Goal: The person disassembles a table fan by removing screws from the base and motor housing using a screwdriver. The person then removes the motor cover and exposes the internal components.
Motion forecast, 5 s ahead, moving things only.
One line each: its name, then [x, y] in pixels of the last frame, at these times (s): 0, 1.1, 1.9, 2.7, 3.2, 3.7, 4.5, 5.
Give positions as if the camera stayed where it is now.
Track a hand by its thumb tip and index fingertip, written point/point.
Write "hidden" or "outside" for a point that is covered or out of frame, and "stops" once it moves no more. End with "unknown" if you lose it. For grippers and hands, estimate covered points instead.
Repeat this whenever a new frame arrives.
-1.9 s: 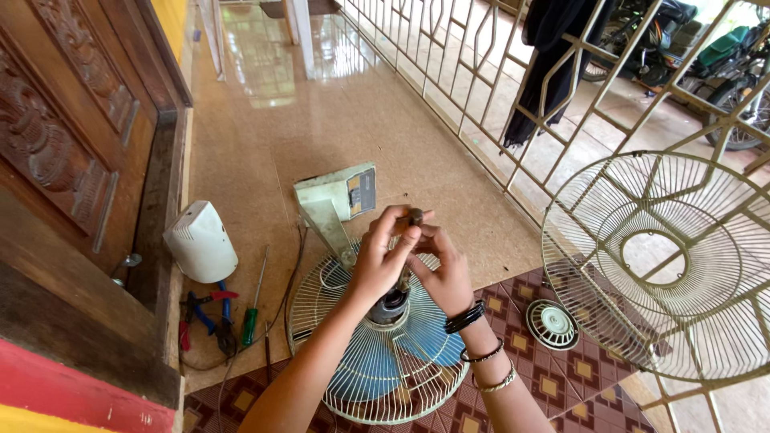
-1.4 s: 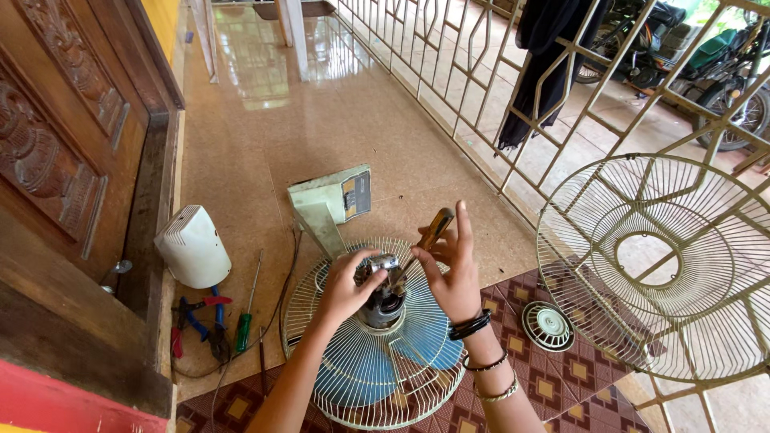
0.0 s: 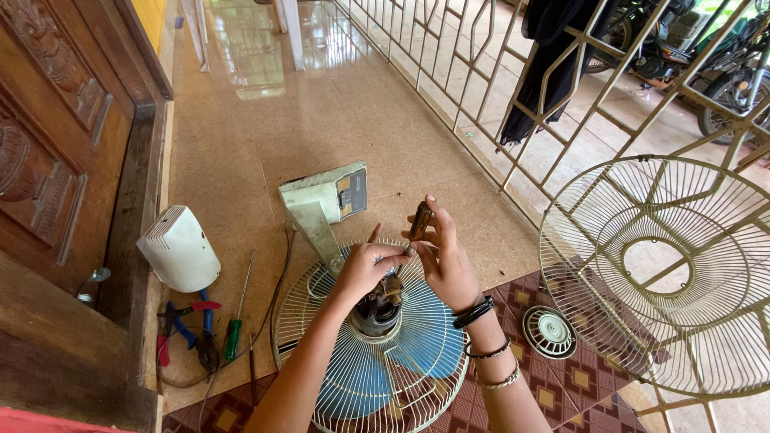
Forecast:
left hand: [404, 257]/[409, 258] [409, 250]/[412, 245] [414, 250]/[413, 245] [420, 247]/[421, 244] [417, 246]/[421, 244] [416, 244]/[416, 244] [414, 243]/[417, 245] [421, 249]/[419, 251]
right hand: [420, 244]/[433, 198] [412, 220]/[409, 194] [414, 215]/[417, 202] [428, 215]/[435, 194] [433, 213]/[433, 195] [432, 212]/[431, 194] [429, 212]/[433, 194] [435, 212]/[438, 195]

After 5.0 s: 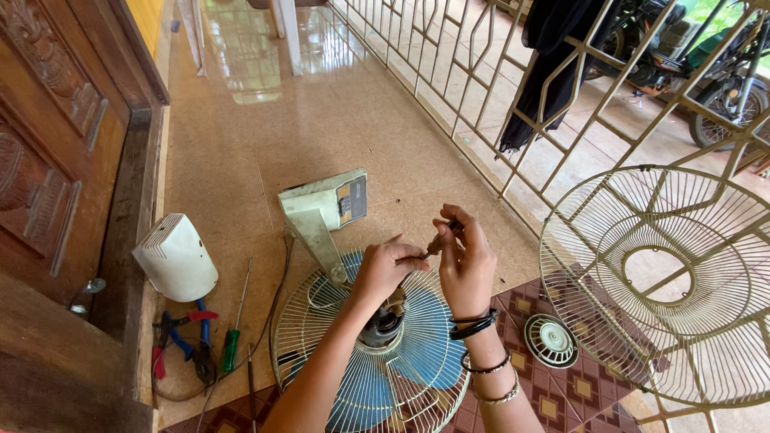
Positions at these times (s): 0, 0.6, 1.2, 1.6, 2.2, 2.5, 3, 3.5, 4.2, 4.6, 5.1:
brown-handled screwdriver: [430, 250] [430, 250] [428, 249] [424, 248] [424, 249] [426, 249] [429, 250] [425, 251] [455, 301] [432, 329] [432, 333]
left hand: [427, 262]/[424, 263] [426, 261]/[426, 262] [427, 262]/[420, 262] [424, 261]/[424, 257] [424, 265]/[423, 264] [424, 267]/[427, 264] [426, 268]/[421, 265] [423, 268]/[418, 268] [403, 286]/[404, 283] [405, 284]/[404, 281] [389, 302]/[384, 280]
right hand: [444, 225]/[447, 209] [445, 226]/[446, 208] [443, 224]/[453, 197] [430, 228]/[448, 193] [433, 224]/[440, 206] [446, 227]/[446, 206] [437, 230]/[445, 206] [428, 234]/[441, 201] [479, 303]/[485, 307] [453, 337]/[457, 335] [439, 342]/[445, 332]

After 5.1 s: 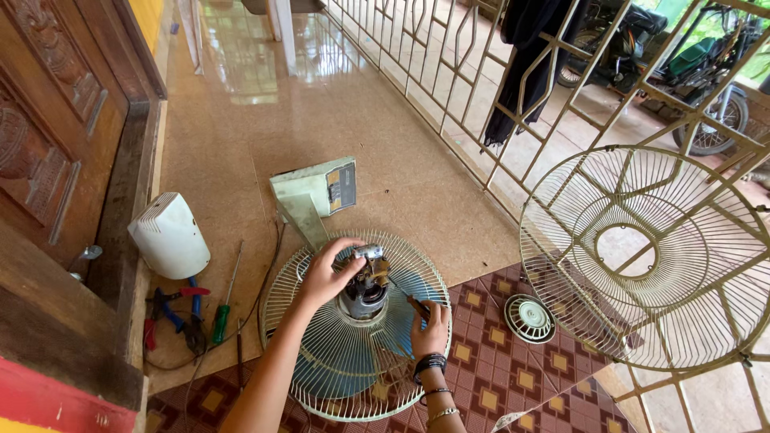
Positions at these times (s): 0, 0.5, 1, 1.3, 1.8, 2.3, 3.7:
brown-handled screwdriver: [411, 302] [411, 299] [445, 272] [413, 250] [371, 234] stops
left hand: [367, 262]/[364, 245] [389, 262]/[386, 241] [371, 242]/[381, 245] [379, 260]/[384, 248] [373, 254]/[379, 249] stops
right hand: [418, 310]/[424, 301] [417, 309]/[427, 302] [460, 263]/[464, 257] [421, 233]/[432, 213] [370, 216]/[386, 191] [368, 218]/[384, 192] [376, 211]/[373, 194]

